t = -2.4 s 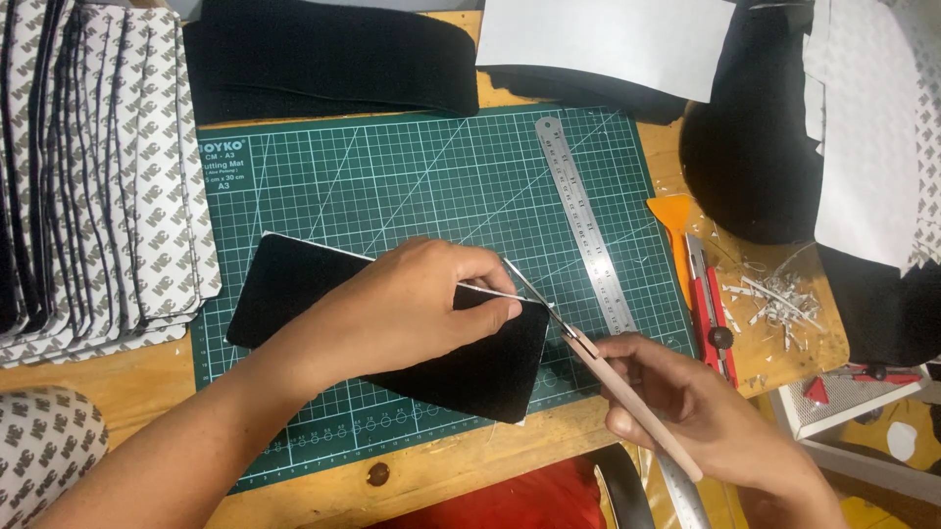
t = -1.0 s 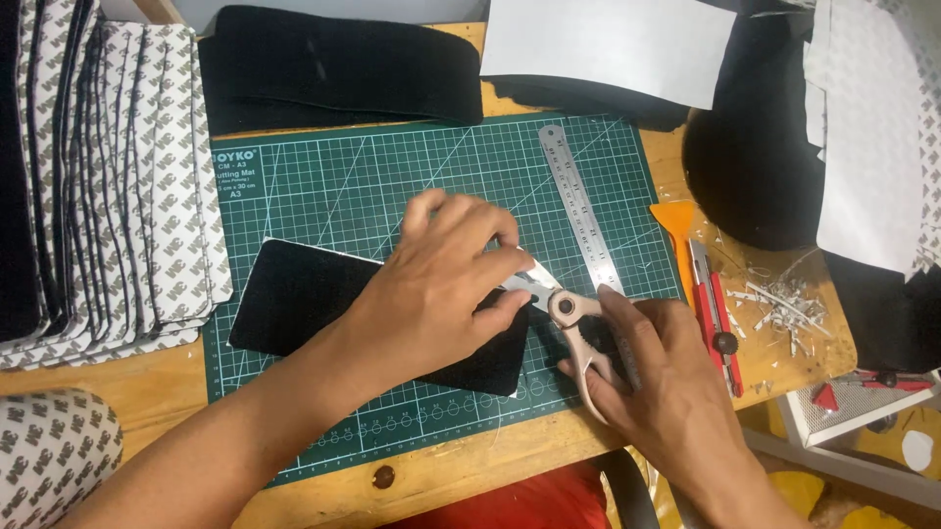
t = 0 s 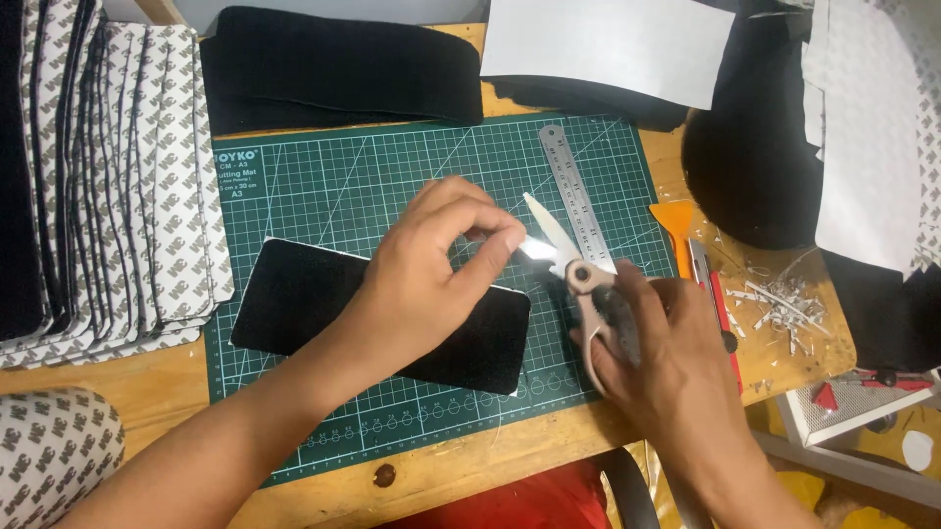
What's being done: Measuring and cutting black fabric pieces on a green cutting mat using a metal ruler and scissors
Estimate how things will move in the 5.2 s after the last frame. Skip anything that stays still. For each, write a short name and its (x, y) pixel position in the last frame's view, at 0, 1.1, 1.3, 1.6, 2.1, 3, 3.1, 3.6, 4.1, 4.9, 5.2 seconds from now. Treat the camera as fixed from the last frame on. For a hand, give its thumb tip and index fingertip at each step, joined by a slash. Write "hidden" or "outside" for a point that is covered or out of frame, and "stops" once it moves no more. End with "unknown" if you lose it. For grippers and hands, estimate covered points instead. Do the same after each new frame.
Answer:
black fabric piece with white backing: (382, 317) (382, 317) (382, 317) (382, 317) (382, 317) (382, 317) (382, 317) (387, 326) (398, 293) (386, 318) (422, 311)
beige-handled scissors: (588, 282) (576, 266) (576, 266) (576, 266) (576, 266) (576, 266) (576, 266) (576, 266) (579, 271) (591, 269) (646, 256)
tiny white trimming: (522, 237) (545, 275) (549, 278) (560, 289) hidden hidden hidden hidden hidden hidden hidden
left hand: (515, 238)/(519, 240) (541, 277)/(544, 264) (544, 283)/(547, 267) (551, 289)/(553, 274) (533, 266)/(540, 266) (529, 289)/(488, 308) (522, 318)/(496, 275) (497, 347)/(482, 296) (513, 292)/(498, 260) (471, 259)/(468, 271) (463, 211)/(457, 222)
right hand: (585, 346)/(621, 261) (554, 289)/(554, 289) (557, 285)/(554, 292) (566, 289)/(566, 302) (824, 300)/(832, 305) (812, 324)/(815, 314) (821, 321)/(832, 301) (643, 352)/(660, 299) (584, 342)/(596, 283) (624, 320)/(620, 262) (640, 344)/(627, 270)

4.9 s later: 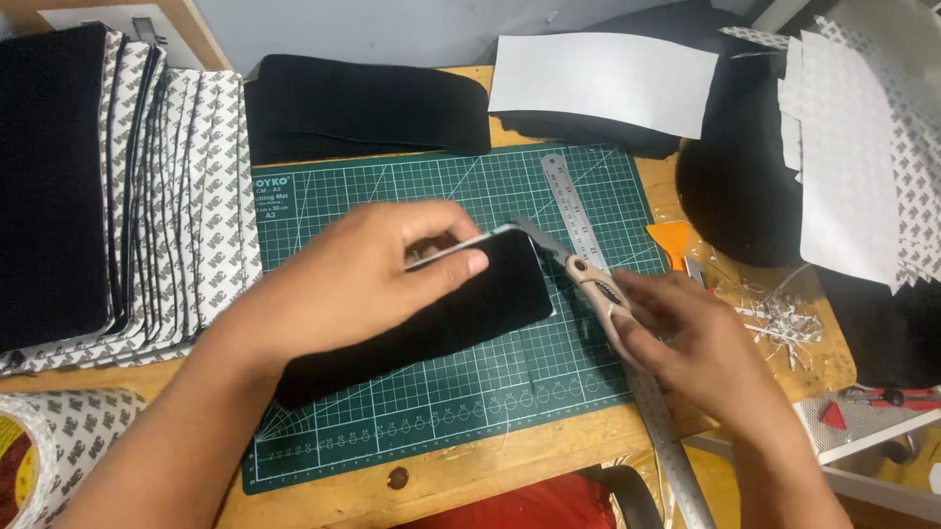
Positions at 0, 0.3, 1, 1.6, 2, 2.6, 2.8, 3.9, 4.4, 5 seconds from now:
black fabric piece with white backing: (404, 316) (436, 310) (454, 322) (457, 329) (457, 329) (457, 330) (455, 330) (463, 333) (460, 333) (448, 335)
beige-handled scissors: (588, 279) (638, 267) (603, 307) (598, 306) (594, 304) (592, 303) (591, 304) (596, 303) (595, 305) (611, 292)
left hand: (479, 265)/(476, 277) (472, 223)/(467, 234) (494, 242)/(489, 258) (504, 248)/(489, 266) (506, 251)/(469, 272) (504, 250)/(485, 270) (503, 249)/(487, 269) (508, 249)/(508, 261) (508, 251)/(485, 272) (503, 255)/(482, 273)
right hand: (621, 327)/(616, 275) (637, 350)/(624, 283) (628, 391)/(564, 311) (619, 385)/(562, 307) (615, 384)/(558, 306) (611, 378)/(559, 305) (608, 376)/(560, 313) (613, 375)/(561, 310) (609, 372)/(562, 311) (617, 362)/(588, 323)

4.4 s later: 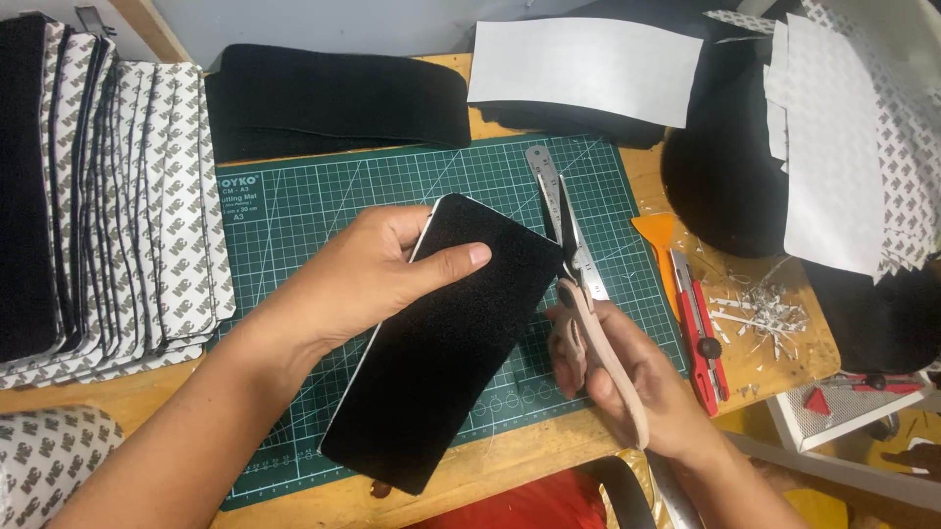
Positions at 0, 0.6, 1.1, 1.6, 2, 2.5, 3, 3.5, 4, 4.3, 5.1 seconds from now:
black fabric piece with white backing: (438, 339) (425, 342) (391, 377) (395, 386) (395, 386) (395, 386) (395, 386) (395, 386) (395, 386) (395, 386) (386, 376)
beige-handled scissors: (578, 307) (596, 292) (591, 299) (581, 293) (560, 300) (557, 301) (592, 273) (585, 268) stops
tiny white trimming: hidden hidden hidden hidden (516, 281) (508, 277) (493, 232) (529, 287) (537, 307) (581, 308) hidden
left hand: (487, 253)/(463, 274) (481, 256)/(460, 276) (471, 294)/(468, 248) (501, 282)/(493, 247) (518, 291)/(509, 279) (504, 268)/(507, 277) (490, 242)/(491, 237) (525, 286)/(526, 288) (535, 311)/(534, 306) (540, 328)/(539, 328) (490, 389)/(456, 380)
right hand: (593, 378)/(546, 311) (602, 365)/(573, 322) (575, 358)/(605, 288) (570, 344)/(619, 261) (571, 332)/(604, 273) (567, 332)/(600, 275) (603, 324)/(615, 282) (544, 326)/(541, 298) (545, 313)/(545, 316) (596, 320)/(590, 319) (754, 365)/(752, 326)

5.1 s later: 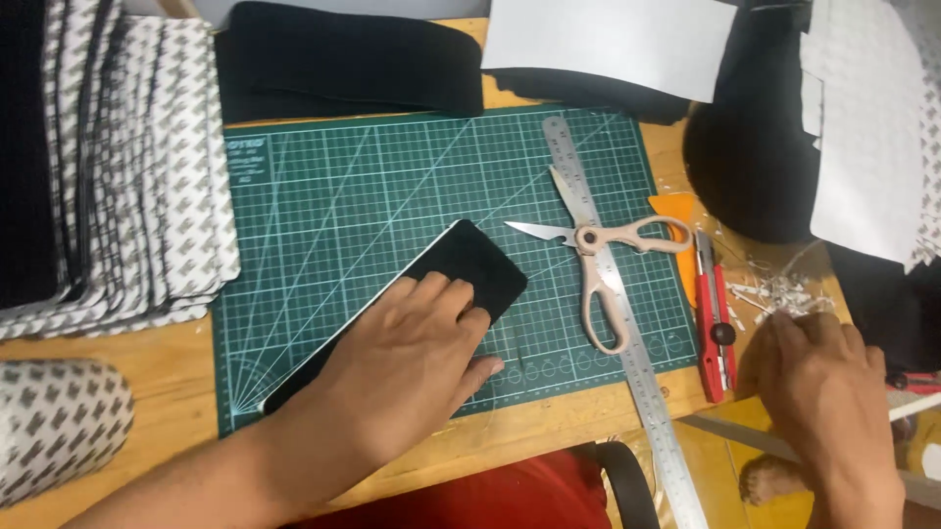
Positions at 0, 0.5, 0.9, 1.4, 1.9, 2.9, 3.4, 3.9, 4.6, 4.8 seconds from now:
black fabric piece with white backing: (394, 341) (406, 335) (416, 326) (416, 310) (410, 307) (425, 300) (437, 302) (474, 293) (489, 279) (489, 279)
metal ruler: (619, 314) (619, 314) (619, 314) (619, 314) (619, 314) (632, 296) (668, 313) (612, 313) (539, 313) (539, 312)
left hand: (498, 361)/(464, 350) (487, 379)/(470, 317) (488, 396)/(473, 347) (471, 389)/(454, 379) (461, 360)/(459, 294) (454, 343)/(456, 283) (453, 344)/(473, 286) (488, 333)/(511, 281) (514, 326)/(508, 271) (514, 326)/(506, 273)
right hand: (777, 357)/(779, 317) (802, 327)/(831, 330) (841, 353)/(826, 321) (684, 347)/(678, 317) (636, 394)/(656, 350) (678, 472)/(653, 399) (760, 471)/(708, 419) unknown

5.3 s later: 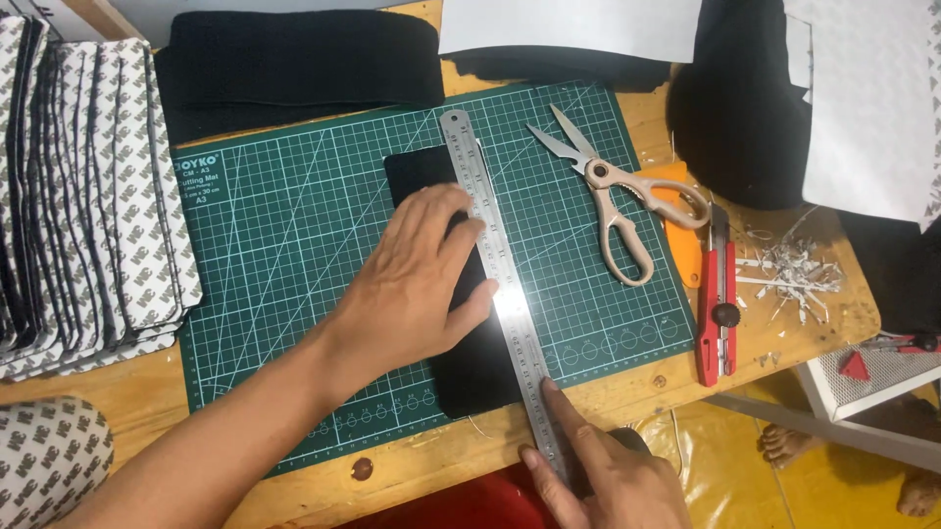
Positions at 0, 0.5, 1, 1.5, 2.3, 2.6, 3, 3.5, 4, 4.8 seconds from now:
left hand: (493, 284)/(479, 234) (504, 281)/(485, 212) (506, 278)/(487, 212) (508, 279)/(488, 210) stops
right hand: (529, 460)/(552, 384) (522, 464)/(550, 391) (550, 455)/(551, 399) stops

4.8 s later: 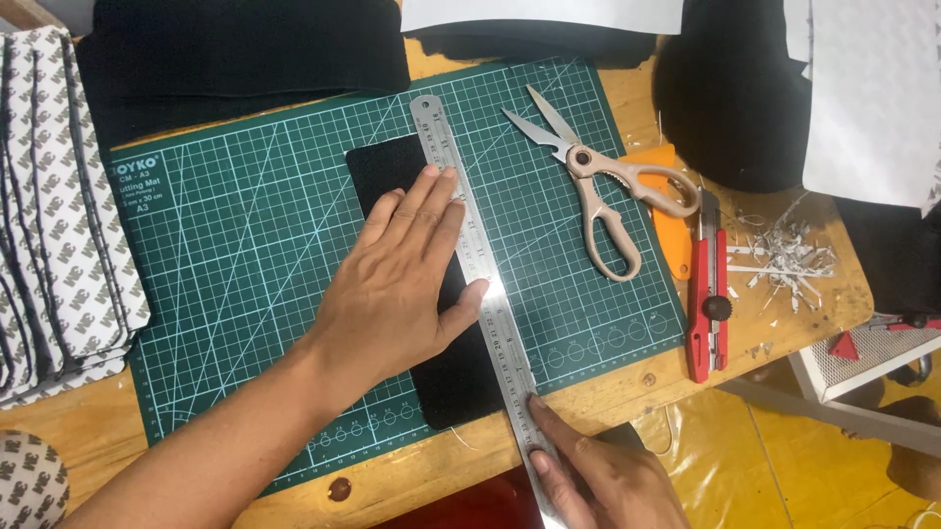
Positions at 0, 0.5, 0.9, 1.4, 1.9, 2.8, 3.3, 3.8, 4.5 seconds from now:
red utility knife: (709, 289) (709, 289) (709, 289) (709, 289) (709, 289) (750, 274) (496, 206) (472, 186) (468, 181)
left hand: (488, 284)/(462, 201) (488, 284)/(462, 201) (488, 282)/(462, 201) (513, 351)/(462, 196) stops
right hand: (539, 463)/(536, 401) (537, 464)/(536, 402) (539, 464)/(537, 403) (541, 463)/(539, 404) (656, 385)/(669, 351) (711, 321)/(763, 270) (498, 251)/(515, 169) (473, 233)/(487, 152) (462, 227)/(476, 152)

